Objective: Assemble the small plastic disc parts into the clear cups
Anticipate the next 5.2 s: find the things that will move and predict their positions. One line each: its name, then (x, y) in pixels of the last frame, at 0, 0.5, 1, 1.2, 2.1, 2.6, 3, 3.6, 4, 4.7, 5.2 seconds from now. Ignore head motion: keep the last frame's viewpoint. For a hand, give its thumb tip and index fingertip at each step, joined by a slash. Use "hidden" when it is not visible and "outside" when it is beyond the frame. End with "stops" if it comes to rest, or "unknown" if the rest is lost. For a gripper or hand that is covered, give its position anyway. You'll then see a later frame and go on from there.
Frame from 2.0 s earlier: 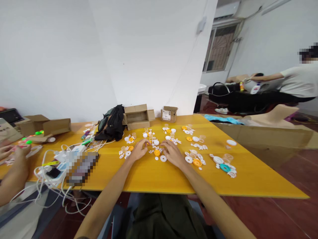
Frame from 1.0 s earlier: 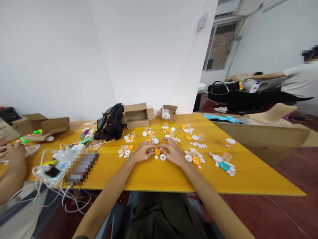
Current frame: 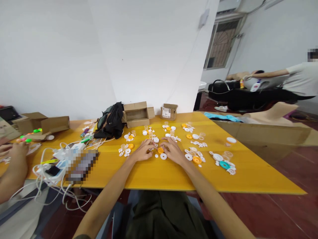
left hand: (151, 153)/(158, 151) (146, 153)/(151, 149) (150, 151)/(151, 151) (149, 150)/(151, 151) (148, 151)/(150, 150) (149, 150)/(149, 150) (150, 151)/(151, 150) (151, 152)/(151, 150) (150, 150)/(150, 150) (148, 148)/(152, 147) (151, 151)/(157, 147)
right hand: (162, 147)/(158, 148) (166, 145)/(160, 145) (165, 145)/(160, 144) (165, 145)/(160, 144) (166, 144)/(160, 144) (163, 147)/(159, 148) (160, 151)/(158, 151) (163, 145)/(160, 144) (166, 141)/(163, 138) (164, 143)/(160, 141) (158, 150)/(158, 149)

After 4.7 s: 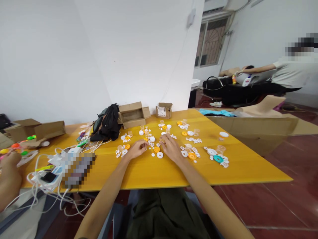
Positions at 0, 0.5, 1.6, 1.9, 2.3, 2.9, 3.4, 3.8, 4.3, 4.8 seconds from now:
left hand: (145, 148)/(149, 147) (148, 150)/(154, 146) (152, 152)/(153, 154) (154, 153)/(158, 151) (150, 152)/(155, 148) (140, 145)/(145, 142) (152, 151)/(149, 154) (150, 144)/(148, 148) (149, 142)/(150, 144) (152, 145)/(152, 148)
right hand: (160, 142)/(157, 140) (155, 149)/(155, 148) (157, 146)/(157, 149) (161, 142)/(158, 144) (161, 146)/(159, 148) (162, 146)/(159, 147) (160, 146)/(157, 148) (154, 151)/(154, 148) (154, 152)/(153, 148) (154, 152)/(156, 149)

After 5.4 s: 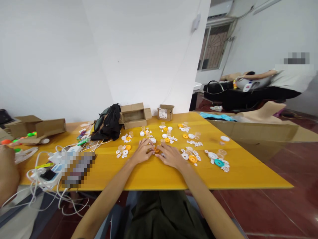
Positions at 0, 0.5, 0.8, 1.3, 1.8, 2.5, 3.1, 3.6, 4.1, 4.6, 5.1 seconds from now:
orange plastic disc: (157, 150) (155, 150) (153, 146) (146, 140) (143, 147) (144, 147) (146, 148) stops
left hand: (154, 152)/(154, 154) (155, 152)/(155, 153) (155, 148)/(156, 145) (148, 144)/(148, 146) (144, 149)/(145, 148) (156, 153)/(158, 153) (149, 147)/(153, 146) (147, 149)/(152, 148) (147, 150)/(152, 149) (148, 153)/(152, 151) (149, 151)/(151, 152)
right hand: (156, 154)/(156, 149) (158, 149)/(156, 151) (156, 147)/(155, 150) (157, 147)/(154, 145) (158, 143)/(158, 147) (156, 147)/(153, 146) (155, 154)/(153, 152) (155, 153)/(153, 153) (157, 150)/(154, 149) stops

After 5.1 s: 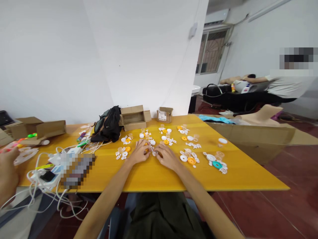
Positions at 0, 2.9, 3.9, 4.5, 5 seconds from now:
small clear plastic cup: (155, 153) (151, 147) stops
right hand: (155, 153)/(153, 155) (150, 148)/(150, 146) (159, 147)/(158, 151) (159, 149)/(158, 152) (158, 150)/(157, 153)

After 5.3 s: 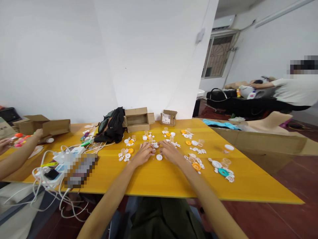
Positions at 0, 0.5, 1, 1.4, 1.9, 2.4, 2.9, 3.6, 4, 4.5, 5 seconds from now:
right hand: (160, 152)/(159, 155) (161, 152)/(159, 154) (162, 154)/(159, 157) (163, 155)/(159, 157) (163, 155)/(159, 158) (161, 154)/(158, 157) (160, 157)/(155, 156) stops

